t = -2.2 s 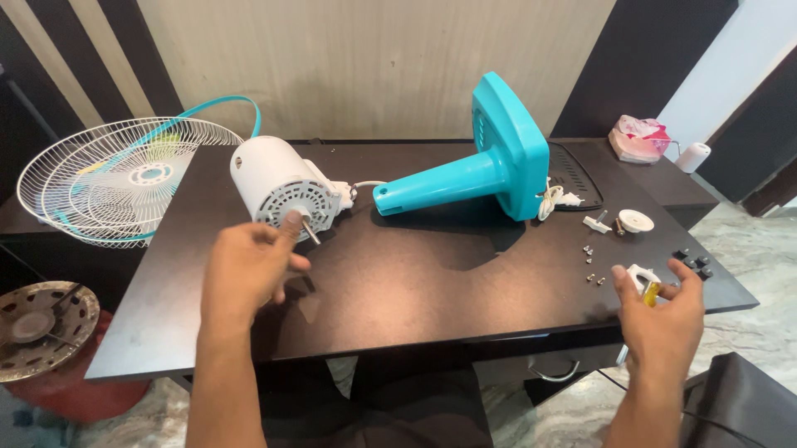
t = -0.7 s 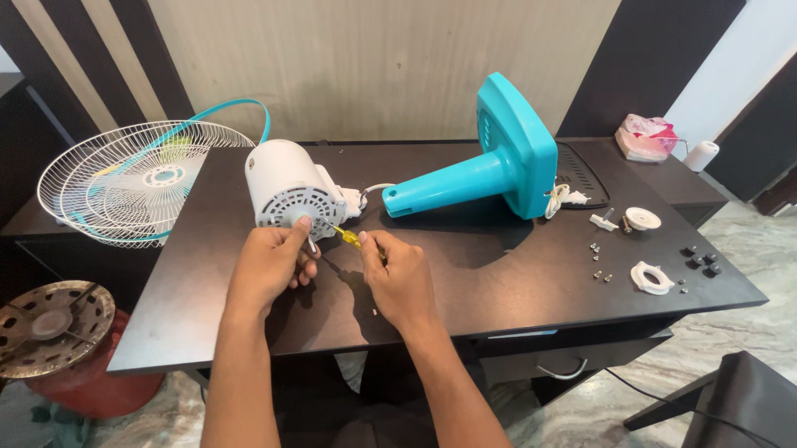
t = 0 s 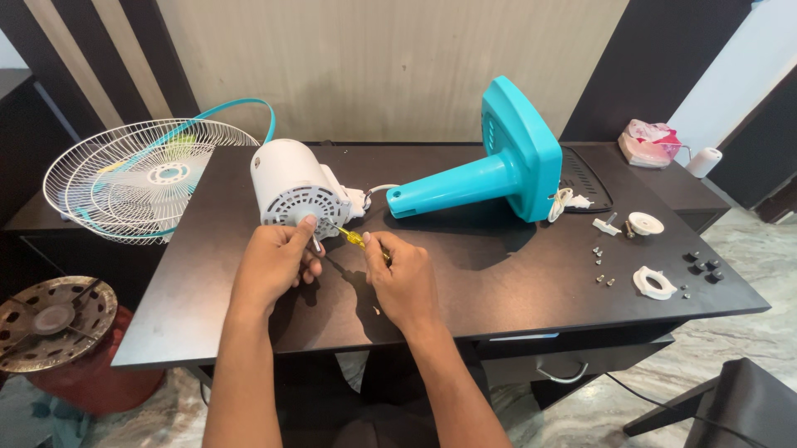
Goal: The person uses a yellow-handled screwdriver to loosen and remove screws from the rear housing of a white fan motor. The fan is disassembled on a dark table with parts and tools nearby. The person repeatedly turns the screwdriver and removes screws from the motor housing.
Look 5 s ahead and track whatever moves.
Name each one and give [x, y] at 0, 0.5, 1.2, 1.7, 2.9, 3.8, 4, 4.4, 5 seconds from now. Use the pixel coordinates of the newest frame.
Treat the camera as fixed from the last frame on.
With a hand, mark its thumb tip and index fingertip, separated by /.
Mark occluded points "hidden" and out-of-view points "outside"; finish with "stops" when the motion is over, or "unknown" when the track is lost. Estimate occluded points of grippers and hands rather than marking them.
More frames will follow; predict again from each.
yellow-handled screwdriver: [357, 240] [357, 244] [356, 244] [354, 245] [357, 240] [352, 245] [352, 244] [347, 241] [340, 245]
right hand: [367, 236]/[359, 244] [356, 245]/[355, 238] [348, 249]/[353, 230] [349, 247]/[351, 236] [349, 244]/[353, 238] [340, 252]/[348, 230] [337, 254]/[346, 229] [343, 246]/[350, 234] [331, 273]/[341, 246]

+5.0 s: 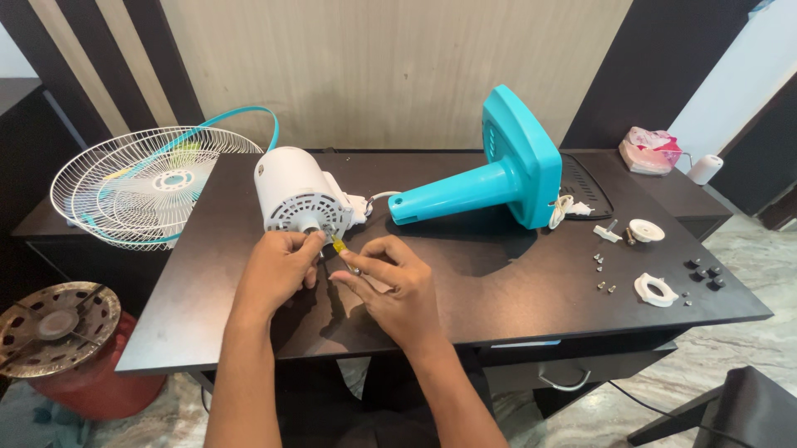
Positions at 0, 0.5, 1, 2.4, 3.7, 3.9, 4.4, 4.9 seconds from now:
yellow-handled screwdriver: [342, 250] [341, 251] [360, 252] stops
white fan motor: [303, 197] [303, 196] [302, 201] [304, 213] stops
left hand: [321, 233]/[317, 269] [322, 233]/[318, 268] [331, 241]/[322, 276] [301, 177]/[300, 167] stops
right hand: [333, 278]/[343, 251] [346, 278]/[337, 264] [365, 272]/[375, 249] [376, 268]/[383, 249] stops

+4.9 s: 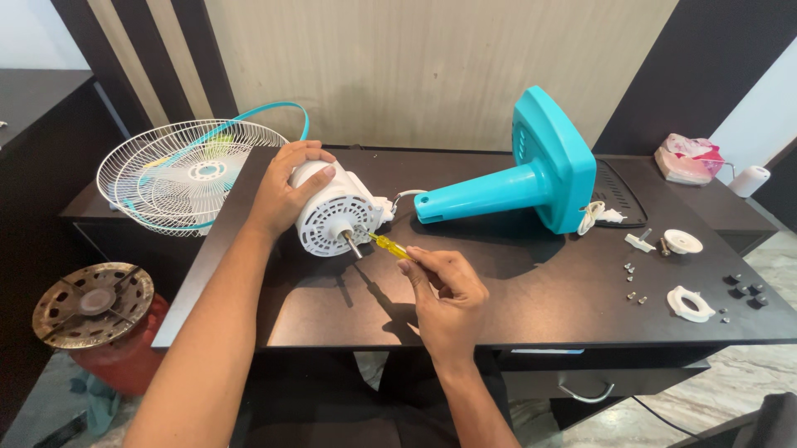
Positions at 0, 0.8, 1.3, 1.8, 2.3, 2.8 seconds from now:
right hand: [401, 264]/[408, 246] [404, 261]/[410, 248] [404, 261]/[409, 250] [404, 261]/[409, 247] [397, 266]/[402, 255] [389, 270]/[393, 257]

